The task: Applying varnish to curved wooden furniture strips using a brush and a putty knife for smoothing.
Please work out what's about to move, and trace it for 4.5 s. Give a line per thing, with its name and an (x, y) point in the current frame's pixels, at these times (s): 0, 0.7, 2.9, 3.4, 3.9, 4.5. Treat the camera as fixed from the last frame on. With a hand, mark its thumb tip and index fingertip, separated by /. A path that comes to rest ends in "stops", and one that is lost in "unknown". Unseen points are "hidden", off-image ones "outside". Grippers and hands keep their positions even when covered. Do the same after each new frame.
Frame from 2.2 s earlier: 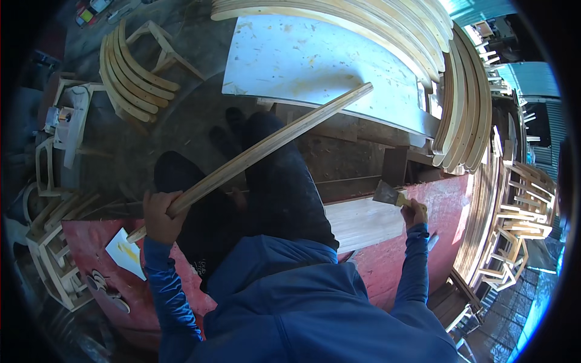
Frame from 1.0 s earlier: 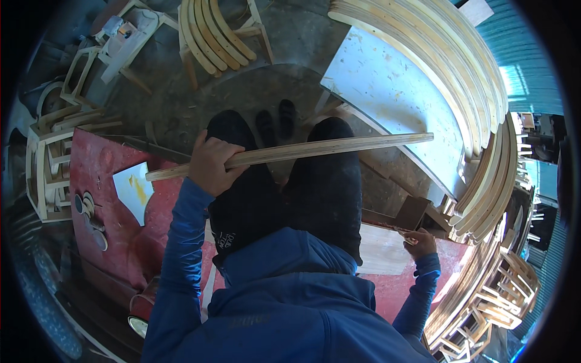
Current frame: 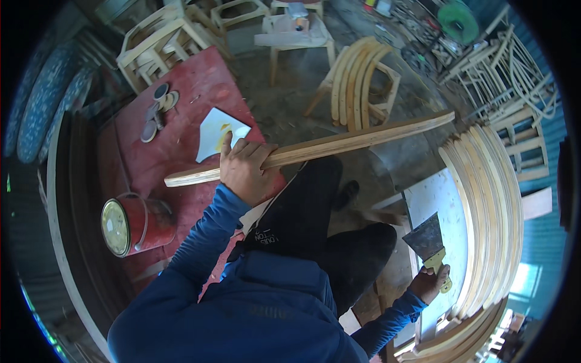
curved wooden strip: (313, 150) (240, 116) (196, 147) (196, 146) stops
putty knife with yellow handle: (432, 253) (425, 193) (224, 131) (201, 125) (195, 143) (186, 138)
left hand: (274, 165)/(273, 147) (224, 143)/(212, 133) (202, 217)/(195, 217) stops
right hand: (446, 271)/(444, 265) (447, 205)/(443, 195) (233, 135)/(224, 130) (214, 126)/(209, 119) (213, 152)/(197, 150) (203, 147)/(187, 145)

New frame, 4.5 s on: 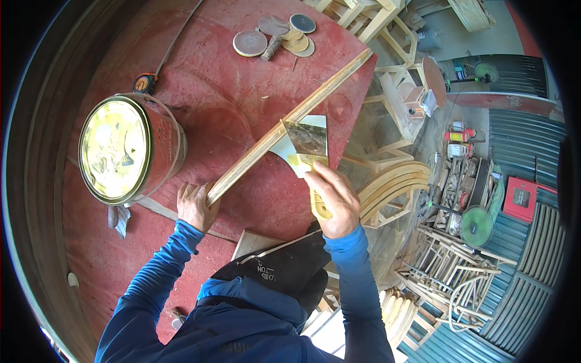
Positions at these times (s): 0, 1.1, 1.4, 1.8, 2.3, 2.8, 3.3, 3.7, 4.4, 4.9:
putty knife with yellow handle: (311, 162) (312, 172) (290, 186) (339, 182) (332, 180) (326, 172) (345, 134) (343, 141) (341, 131) (342, 134)
right hand: (315, 195)/(308, 177) (310, 203)/(310, 184) (290, 219)/(285, 200) (340, 202)/(342, 191) (333, 197)/(333, 184) (328, 190)/(326, 177) (345, 149)/(351, 139) (340, 163)/(344, 148) (343, 156)/(342, 139) (349, 149)/(351, 135)

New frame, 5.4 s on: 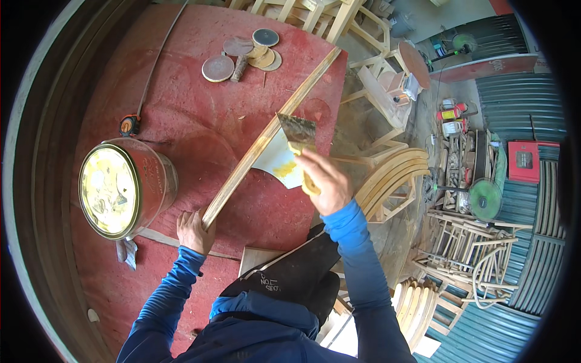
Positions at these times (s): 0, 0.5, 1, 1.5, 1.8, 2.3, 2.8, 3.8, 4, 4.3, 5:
curved wooden strip: (267, 136) (267, 136) (269, 137) (268, 136) (268, 135) (267, 136) (268, 136) (264, 142) (264, 144) (260, 146) (255, 145)
putty knife with yellow handle: (301, 147) (299, 149) (290, 176) (292, 180) (305, 137) (310, 101) (319, 114) (262, 198) (260, 200) (277, 216) (315, 225)
right hand: (307, 176)/(300, 158) (304, 175)/(296, 158) (297, 204)/(287, 187) (301, 195)/(298, 182) (329, 123)/(324, 120) (318, 117)/(315, 103) (324, 136)/(322, 119) (278, 223)/(262, 206) (275, 228)/(258, 215) (289, 239)/(285, 228) (321, 239)/(323, 229)

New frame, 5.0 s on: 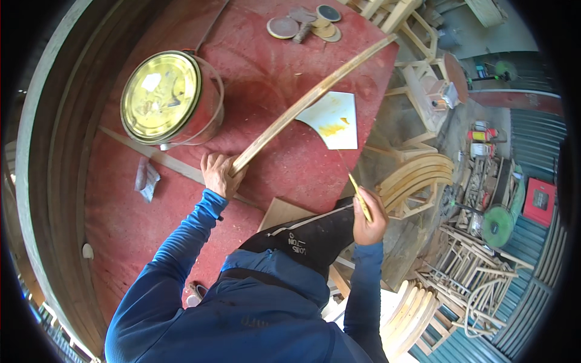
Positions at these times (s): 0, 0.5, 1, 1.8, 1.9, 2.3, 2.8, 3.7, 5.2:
curved wooden strip: (306, 101) (300, 89) (306, 97) stops
putty knife with yellow handle: (354, 182) (358, 154) (347, 149) (354, 140) (355, 142) (324, 156) (305, 156) (302, 161) (288, 160)
left hand: (244, 167)/(239, 156) (246, 160)/(240, 146) (247, 162)/(245, 148) stops
right hand: (357, 199)/(361, 188) (358, 166)/(358, 154) (352, 160)/(351, 150) (359, 152)/(358, 141) (360, 151)/(360, 141) (342, 174)/(343, 160) (314, 186)/(308, 174) (312, 191)/(303, 178) (294, 191)/(285, 176)

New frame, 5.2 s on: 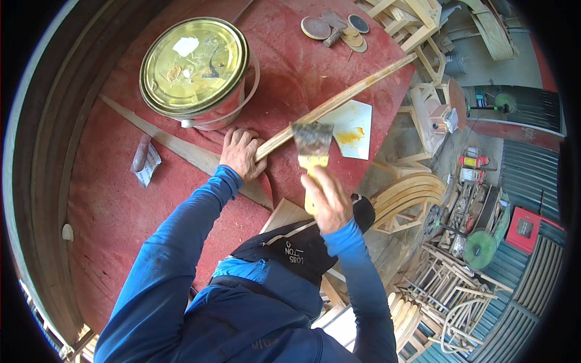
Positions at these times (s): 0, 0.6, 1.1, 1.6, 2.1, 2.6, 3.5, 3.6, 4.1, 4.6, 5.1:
putty knife with yellow handle: (312, 161) (330, 145) (308, 167) (295, 177) (302, 178) (303, 186) (303, 173) (315, 165) (321, 165) (373, 156) (363, 154)
right hand: (313, 194)/(308, 176) (329, 163)/(330, 144) (317, 187)/(319, 172) (306, 209)/(296, 197) (313, 209)/(303, 196) (315, 201)/(317, 190) (309, 202)/(306, 186) (322, 194)/(323, 179) (320, 196)/(315, 180) (374, 168)/(377, 159) (368, 163)/(369, 155)

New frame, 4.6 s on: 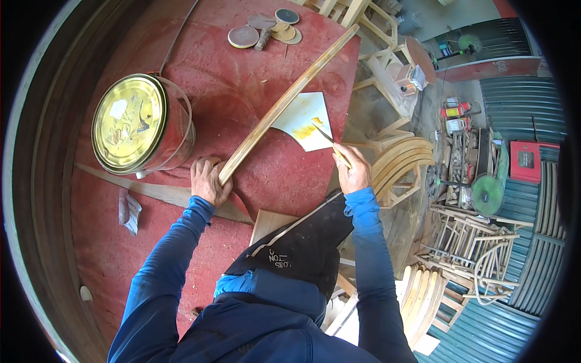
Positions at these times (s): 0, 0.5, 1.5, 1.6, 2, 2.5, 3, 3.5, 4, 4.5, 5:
curved wooden strip: (281, 104) (278, 105) (279, 101) (277, 100) (278, 100) (279, 97) (318, 115) (319, 116) (322, 113) (322, 118) (321, 119)
putty knife with yellow handle: (332, 143) (323, 144) (327, 142) (326, 142) (335, 135) (334, 140) (354, 190) (346, 213) (340, 202) (350, 209) (325, 240)
left hand: (227, 180)/(225, 162) (227, 179)/(225, 162) (225, 177)/(224, 162) (224, 177)/(223, 162) (224, 177)/(223, 163) (225, 177)/(223, 162) (254, 198)/(251, 168) (269, 200)/(268, 167) (271, 202)/(272, 166) (269, 200)/(271, 160) (270, 200)/(270, 160)
right hand: (337, 155)/(337, 145) (329, 151)/(329, 143) (331, 146)/(331, 139) (332, 147)/(332, 139) (339, 140)/(340, 133) (344, 143)/(343, 137) (383, 204)/(380, 191) (357, 238)/(366, 235) (350, 234)/(362, 232) (359, 240)/(371, 236) (337, 268)/(336, 258)

